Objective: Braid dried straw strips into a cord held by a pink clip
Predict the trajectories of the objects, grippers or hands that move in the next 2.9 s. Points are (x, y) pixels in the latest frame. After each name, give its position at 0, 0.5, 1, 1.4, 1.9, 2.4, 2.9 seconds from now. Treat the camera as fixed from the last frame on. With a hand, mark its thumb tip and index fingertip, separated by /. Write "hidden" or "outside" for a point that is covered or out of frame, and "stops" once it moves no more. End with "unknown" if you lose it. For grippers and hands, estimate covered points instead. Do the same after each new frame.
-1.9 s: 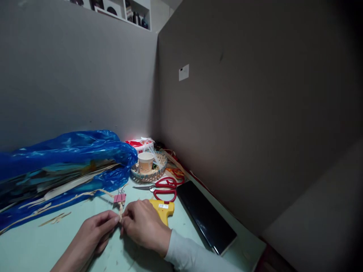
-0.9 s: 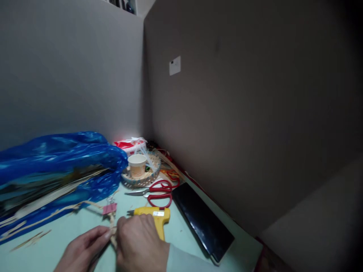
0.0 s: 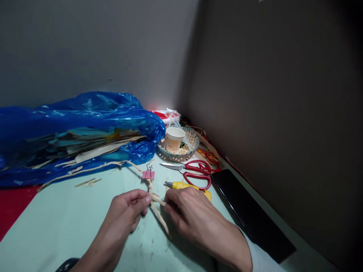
left hand: (156, 195)/(153, 203) (156, 200)/(154, 202) (157, 201)/(152, 200) (156, 203)/(151, 201) (150, 211)/(152, 221) (152, 215)/(153, 227) (157, 200)/(153, 202)
right hand: (167, 207)/(173, 218) (149, 232)/(143, 226) (159, 201)/(157, 207) (156, 197)/(158, 205) (157, 202)/(156, 215) (156, 203)/(152, 212) (156, 203)/(152, 209)

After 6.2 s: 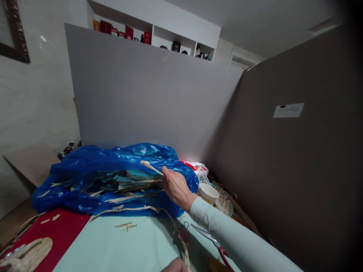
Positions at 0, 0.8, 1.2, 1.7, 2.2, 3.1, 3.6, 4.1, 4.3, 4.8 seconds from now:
braided straw cord: hidden (185, 265) (187, 266) outside outside outside (190, 269) outside stops
wide straw strip: (154, 168) (204, 246) (207, 261) (187, 259) (184, 265) (179, 265) (207, 254) (285, 218) (285, 264) (285, 264)
thin straw strip: hidden (202, 265) outside outside outside outside outside outside outside outside
right hand: (166, 179)/(162, 178) (207, 253)/outside outside outside outside outside outside outside/(299, 251) outside outside

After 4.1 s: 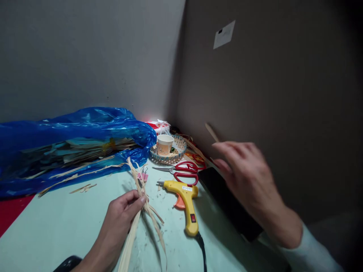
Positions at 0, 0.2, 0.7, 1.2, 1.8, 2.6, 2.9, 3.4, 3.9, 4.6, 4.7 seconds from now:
wide straw strip: (217, 139) (214, 166) stops
thin straw strip: (147, 208) (146, 205) (150, 205) (173, 161) (145, 200) (160, 178) (147, 195) (149, 199) (149, 197) (148, 204) (147, 205)
left hand: (152, 195)/(147, 203) (152, 196)/(147, 202) (153, 197)/(145, 205) (143, 192)/(139, 189) (145, 197)/(142, 198) (147, 194)/(147, 197) (149, 193)/(146, 198) (151, 192)/(148, 196) (149, 193)/(149, 192) (150, 193)/(146, 201) (150, 194)/(146, 202)
right hand: (219, 159)/(212, 150) (160, 211)/(152, 211) (155, 216)/(155, 218) (177, 167)/(179, 184) (151, 203)/(154, 212) (162, 179)/(165, 188) (151, 200)/(154, 206) (155, 205)/(153, 207) (154, 209)/(147, 207) (159, 215)/(148, 213) (153, 210)/(154, 211)

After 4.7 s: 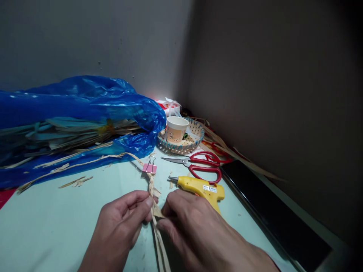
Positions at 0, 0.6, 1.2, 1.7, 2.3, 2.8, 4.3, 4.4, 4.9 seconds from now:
braided straw cord: (151, 190) (152, 191) (153, 191) (154, 191) (150, 195) (149, 196) (149, 202) (151, 202) (148, 198)
left hand: (161, 198)/(155, 208) (160, 199)/(150, 221) (159, 200)/(154, 223) (164, 202)/(161, 205) (157, 206)/(156, 203) (149, 208)/(146, 198) (156, 210)/(149, 224) (156, 210)/(150, 223) (154, 215)/(153, 212)
right hand: (166, 222)/(167, 223) (175, 233)/(167, 231) (174, 226)/(173, 232) (162, 234)/(147, 214) (151, 200)/(154, 210) (152, 202)/(156, 213) (165, 213)/(162, 219) (166, 214)/(166, 222) (154, 251)/(143, 237)

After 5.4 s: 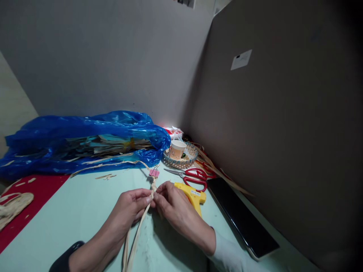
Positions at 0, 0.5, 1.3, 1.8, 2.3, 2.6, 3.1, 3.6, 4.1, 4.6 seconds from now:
left hand: (158, 196)/(155, 198) (156, 197)/(152, 196) (155, 212)/(157, 221) (162, 198)/(156, 204) (159, 202)/(153, 208) (157, 200)/(153, 206) (160, 202)/(154, 202) (153, 200)/(150, 202) (159, 223)/(165, 228) (160, 198)/(154, 206)
right hand: (157, 194)/(157, 197) (154, 198)/(155, 211) (153, 203)/(153, 208) (155, 199)/(155, 214) (160, 210)/(158, 215) (150, 221)/(147, 224) (151, 204)/(152, 211) (155, 201)/(154, 215) (156, 203)/(155, 212) (155, 200)/(155, 212)

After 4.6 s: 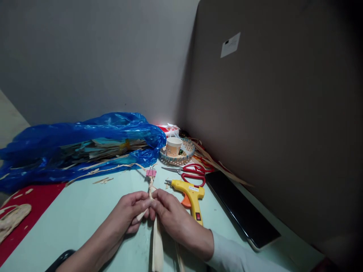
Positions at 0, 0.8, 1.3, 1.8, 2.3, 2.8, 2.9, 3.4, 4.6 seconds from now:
left hand: (157, 198)/(152, 206) (157, 201)/(145, 214) (154, 203)/(144, 214) (152, 208)/(145, 221) (151, 228)/(159, 226) (156, 203)/(156, 203) (158, 203)/(156, 206) (156, 203)/(149, 215) (155, 205)/(152, 214)
right hand: (152, 200)/(152, 212) (156, 224)/(152, 226) (152, 210)/(154, 213) (154, 204)/(156, 219) (150, 206)/(154, 218) (150, 205)/(146, 210) (152, 206)/(148, 206) (159, 206)/(158, 211) (157, 208)/(159, 216)

